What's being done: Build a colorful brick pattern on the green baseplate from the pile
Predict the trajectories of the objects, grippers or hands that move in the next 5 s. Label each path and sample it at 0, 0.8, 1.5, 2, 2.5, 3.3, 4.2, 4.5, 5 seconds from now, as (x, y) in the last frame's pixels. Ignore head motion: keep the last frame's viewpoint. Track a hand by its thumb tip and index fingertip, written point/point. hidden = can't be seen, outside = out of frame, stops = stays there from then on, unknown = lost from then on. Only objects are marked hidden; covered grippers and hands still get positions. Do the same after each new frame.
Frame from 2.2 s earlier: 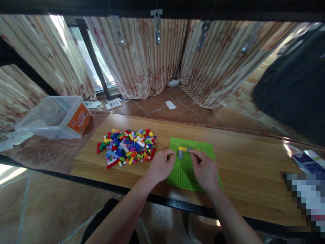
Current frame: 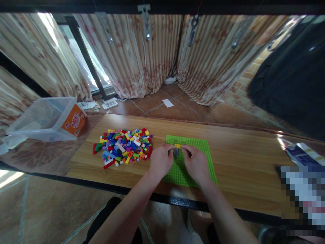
dark green brick: hidden hidden (170, 151) (188, 155) (177, 159) (179, 160) (177, 158) stops
left hand: (171, 150)/(175, 149) (172, 155)/(176, 153) (166, 138)/(175, 139) (167, 145)/(169, 143) (169, 157)/(174, 151) (171, 157)/(175, 151) stops
right hand: (184, 149)/(179, 147) (181, 152)/(174, 152) (170, 157)/(171, 146) (188, 159)/(187, 151) (179, 162)/(177, 157) stops

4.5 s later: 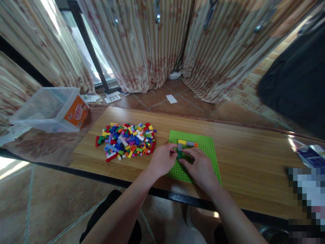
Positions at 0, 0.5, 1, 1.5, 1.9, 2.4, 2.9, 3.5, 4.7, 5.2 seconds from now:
left hand: (175, 154)/(179, 148) (177, 154)/(178, 148) (177, 155)/(178, 149) (178, 154)/(178, 151) (178, 155)/(177, 152) (179, 154)/(178, 153) (175, 151)/(175, 156) (174, 152)/(176, 157) (176, 158)/(177, 164) (176, 159)/(176, 166)
right hand: (181, 159)/(181, 153) (183, 159)/(182, 154) (183, 158)/(180, 154) (187, 166)/(178, 155) (187, 165)/(177, 156) (188, 164)/(177, 156) (187, 150)/(184, 156) (183, 150)/(181, 156) (184, 156)/(182, 162) (184, 158)/(182, 163)

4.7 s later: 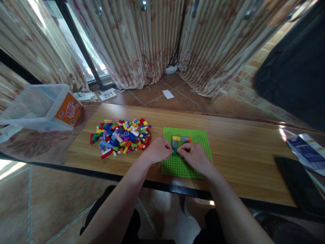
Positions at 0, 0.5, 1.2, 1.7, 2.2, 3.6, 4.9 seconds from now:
left hand: (170, 152)/(171, 158) (170, 154)/(171, 160) (171, 153)/(172, 159) (170, 156)/(171, 160) (171, 157)/(172, 160) (107, 146)/(108, 144) (144, 137)/(148, 133)
right hand: (178, 150)/(176, 156) (178, 152)/(177, 157) (178, 154)/(178, 158) (178, 155)/(177, 157) (177, 156)/(176, 158) (171, 153)/(174, 141) (170, 148)/(167, 140)

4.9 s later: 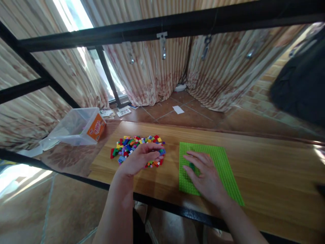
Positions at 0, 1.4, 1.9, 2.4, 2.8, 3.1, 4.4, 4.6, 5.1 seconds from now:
blue rectangular brick: (162, 152) (159, 151) (177, 155) (217, 155) (214, 159) (210, 161) (200, 171) stops
left hand: (161, 154)/(165, 150) (159, 152)/(161, 148) (176, 157)/(178, 155) (185, 162)/(187, 157) (185, 161)/(188, 156) (186, 164)/(189, 158) (194, 167)/(191, 157) (194, 167)/(190, 156) (192, 165)/(190, 156)
right hand: (186, 167)/(183, 158) (165, 157)/(162, 156) (181, 157)/(178, 153) (220, 158)/(216, 155) (217, 162)/(214, 161) (212, 165)/(208, 163) (202, 173)/(198, 174) (202, 172)/(198, 173) (202, 172)/(198, 171)

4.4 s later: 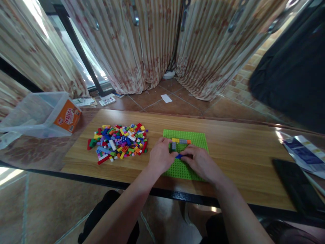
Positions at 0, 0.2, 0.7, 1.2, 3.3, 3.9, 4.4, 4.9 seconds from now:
small blue brick: hidden hidden hidden hidden hidden hidden (168, 147) (193, 143)
left hand: (175, 153)/(172, 144) (175, 153)/(172, 143) (173, 151)/(172, 143) (192, 170)/(186, 149) (105, 134)/(106, 132) (92, 124)/(96, 124) (166, 146)/(167, 142) (176, 143)/(176, 142)
right hand: (182, 157)/(178, 159) (182, 157)/(178, 158) (182, 157)/(179, 156) (196, 139)/(193, 142) unknown

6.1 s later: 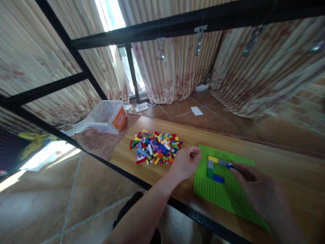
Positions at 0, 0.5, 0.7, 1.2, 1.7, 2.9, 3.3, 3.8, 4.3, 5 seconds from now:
small blue brick: (230, 165) (189, 164) (183, 161) (179, 164) (179, 164) (179, 164) (179, 164) (179, 164) (179, 164) hidden
small dark green brick: hidden hidden hidden hidden hidden hidden hidden hidden (151, 130) (195, 155)
left hand: (199, 155)/(203, 154) (142, 136)/(145, 133) (136, 145)/(141, 143) (149, 142)/(148, 140) (142, 142)/(144, 140) (146, 139)/(150, 135) (146, 139)/(148, 135) (146, 139)/(148, 137) (150, 134)/(152, 132) (197, 157)/(196, 155)
right hand: (232, 169)/(232, 167) (191, 167)/(190, 164) (182, 164)/(185, 162) (183, 166)/(181, 164) (185, 165)/(183, 163) (188, 165)/(185, 164) (188, 165)/(185, 164) (188, 165)/(185, 164) (189, 164)/(186, 162) (198, 156)/(196, 151)

